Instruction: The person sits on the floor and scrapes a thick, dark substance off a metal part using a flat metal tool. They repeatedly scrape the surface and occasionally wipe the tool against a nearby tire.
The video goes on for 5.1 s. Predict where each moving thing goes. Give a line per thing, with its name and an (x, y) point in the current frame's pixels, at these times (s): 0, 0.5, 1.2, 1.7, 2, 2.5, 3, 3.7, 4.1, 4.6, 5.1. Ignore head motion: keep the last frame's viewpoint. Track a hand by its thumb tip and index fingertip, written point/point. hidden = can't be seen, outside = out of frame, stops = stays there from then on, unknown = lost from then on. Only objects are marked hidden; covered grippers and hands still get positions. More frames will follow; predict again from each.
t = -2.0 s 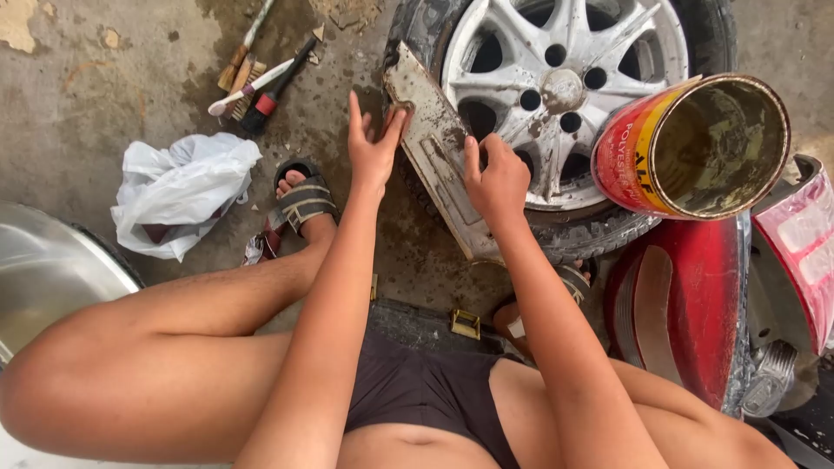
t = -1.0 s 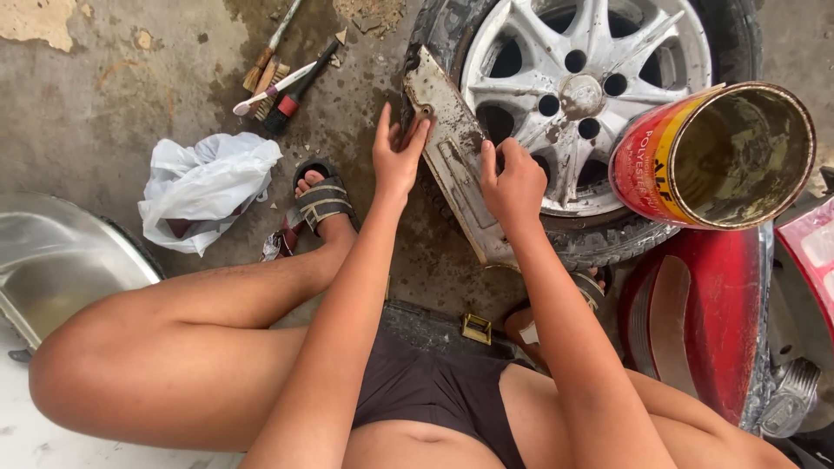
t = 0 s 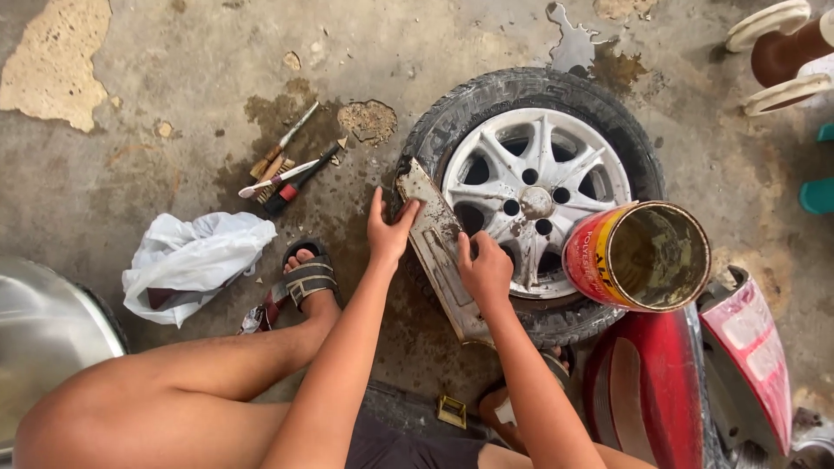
small brown piece of sandpaper: (405, 210) (401, 206) (397, 205) (372, 217) (357, 213) (356, 212) (403, 214) hidden hidden hidden (420, 203)
left hand: (418, 200)/(378, 187) (418, 198)/(379, 186) (410, 196)/(371, 178) (388, 220)/(371, 202) (360, 201)/(347, 193) (355, 199)/(359, 197) (414, 216)/(414, 200) (447, 215)/(448, 221) (433, 207)/(437, 200) (443, 238)/(448, 204) (419, 248)/(434, 204)
right hand: (464, 236)/(472, 250) (466, 228)/(470, 244) (465, 229)/(472, 244) (463, 231)/(470, 244) (461, 228)/(471, 240) (458, 225)/(470, 235) (459, 221)/(467, 232) (461, 217)/(470, 229) stops

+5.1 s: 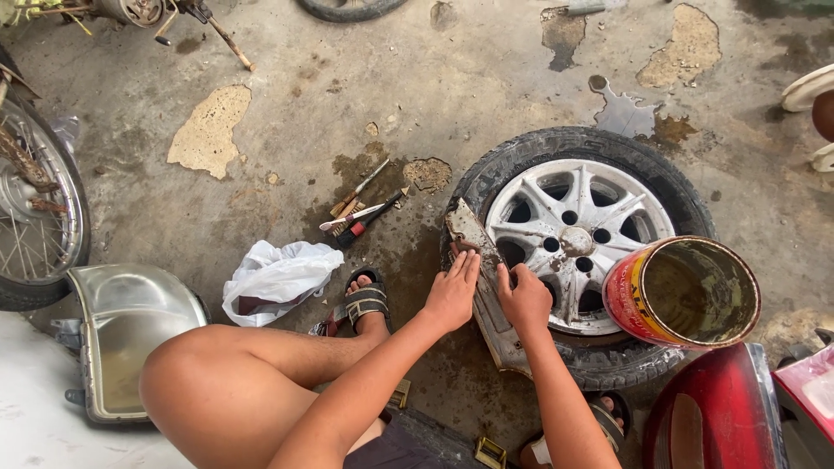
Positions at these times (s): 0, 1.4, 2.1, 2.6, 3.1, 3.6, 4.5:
long grey metal part with flaking paint: (487, 294) (488, 306) (485, 302) (504, 297) (513, 306) stops
small brown piece of sandpaper: (467, 253) (481, 259) (478, 263) (490, 251) (494, 252) (493, 252) hidden
left hand: (463, 292)/(478, 254) (488, 281)/(482, 277) (477, 286)/(470, 241) (489, 284)/(502, 268) (513, 282)/(500, 261) (515, 288)/(495, 258) (522, 291)/(504, 251)
right hand: (505, 265)/(512, 280) (496, 272)/(492, 262) (486, 277)/(480, 263) (480, 292)/(483, 270) (465, 298)/(473, 272) (503, 323)/(511, 296) (514, 356)/(520, 326)

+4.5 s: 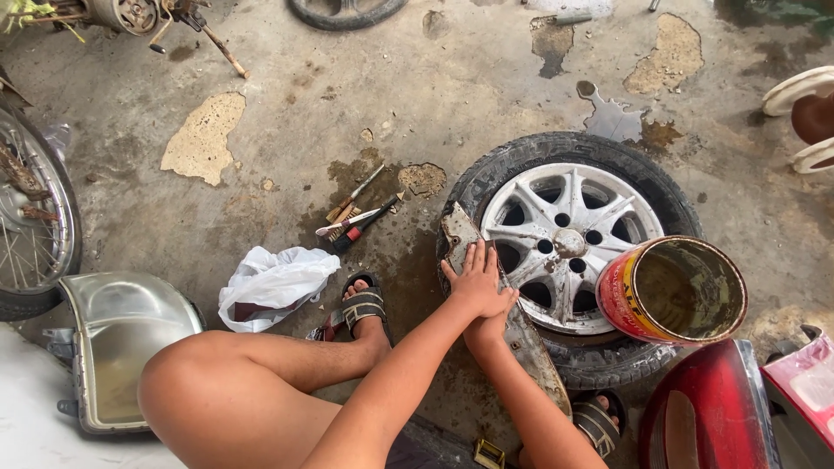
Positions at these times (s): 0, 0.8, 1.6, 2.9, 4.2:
left hand: (510, 287)/(491, 249) (522, 296)/(496, 259) (496, 300)/(470, 270) (482, 301)/(465, 258) (489, 276)/(467, 246)
right hand: (504, 352)/(509, 322) (425, 322)/(436, 294) (491, 291)/(501, 300) (498, 275)/(507, 272) (496, 283)/(504, 279)

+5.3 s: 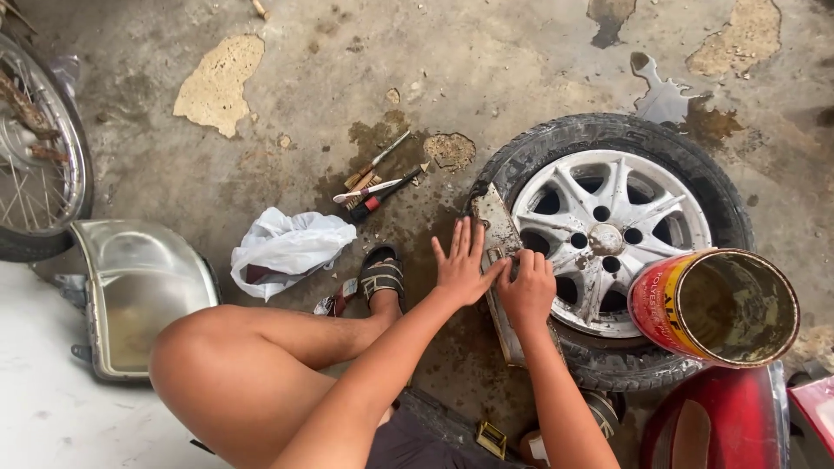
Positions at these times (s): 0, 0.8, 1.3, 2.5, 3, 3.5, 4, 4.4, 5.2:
left hand: (503, 260)/(480, 225) (499, 264)/(479, 228) (499, 259)/(480, 222) (500, 269)/(483, 229) (499, 268)/(483, 230) (504, 268)/(486, 226) (494, 281)/(482, 235) (488, 290)/(486, 233) (474, 300)/(481, 236)

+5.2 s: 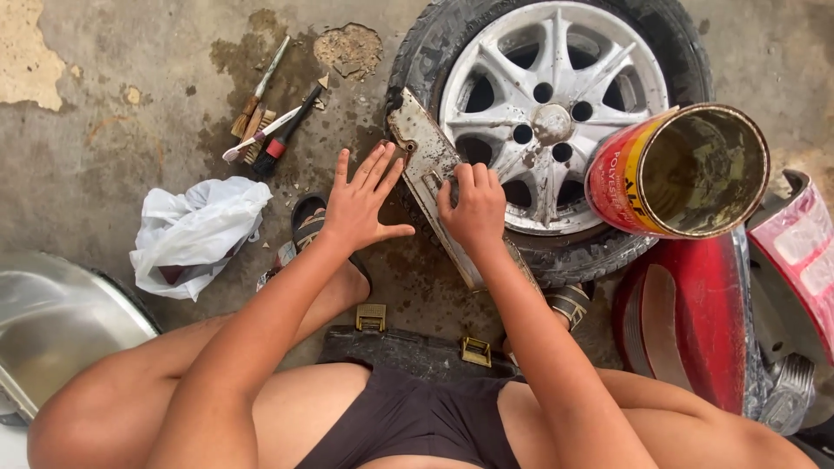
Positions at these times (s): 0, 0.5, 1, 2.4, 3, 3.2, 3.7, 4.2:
left hand: (414, 232)/(402, 160) (425, 213)/(413, 144) (427, 219)/(407, 156) (437, 197)/(407, 153) (446, 189)/(409, 151) (440, 147)/(395, 117) (446, 153)/(395, 124) (449, 159)/(399, 129)

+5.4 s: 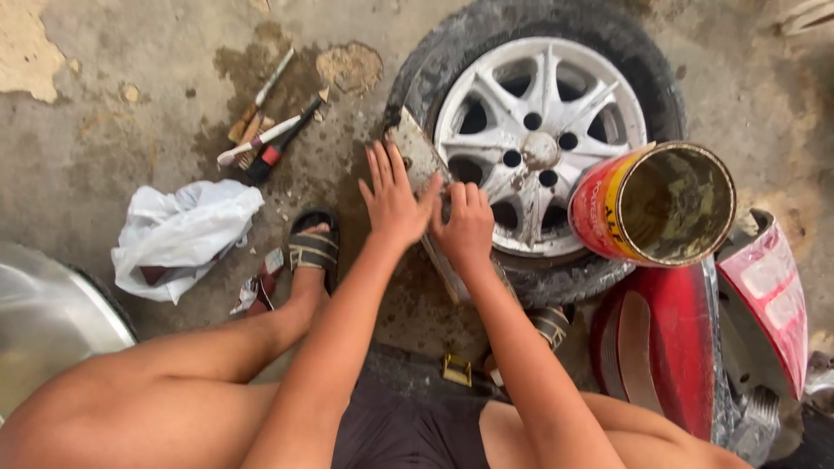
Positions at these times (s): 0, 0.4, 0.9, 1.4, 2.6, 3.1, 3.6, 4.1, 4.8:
long grey metal part with flaking paint: (443, 216) (443, 216) (441, 222) (444, 221) (453, 225) (469, 238) (478, 237) (484, 234) (488, 241)
open red and yellow tin can: (652, 205) (652, 205) (652, 205) (652, 205) (652, 205) (652, 205) (679, 202) (635, 130) (515, 75)
left hand: (440, 175)/(392, 146) (447, 190)/(400, 155) (438, 165)/(395, 131) (459, 179)/(420, 133) (460, 170)/(424, 130) (468, 177)/(440, 134) (484, 181)/(446, 139) (491, 193)/(449, 152) (501, 202)/(451, 165)
right hand: (436, 197)/(446, 197) (440, 192)/(450, 193) (447, 193)/(450, 200) (494, 182)/(465, 188) (487, 184)/(464, 192) (496, 173)/(484, 185) (710, 225)/(722, 226) (704, 157)/(696, 114) (593, 93)/(595, 30)

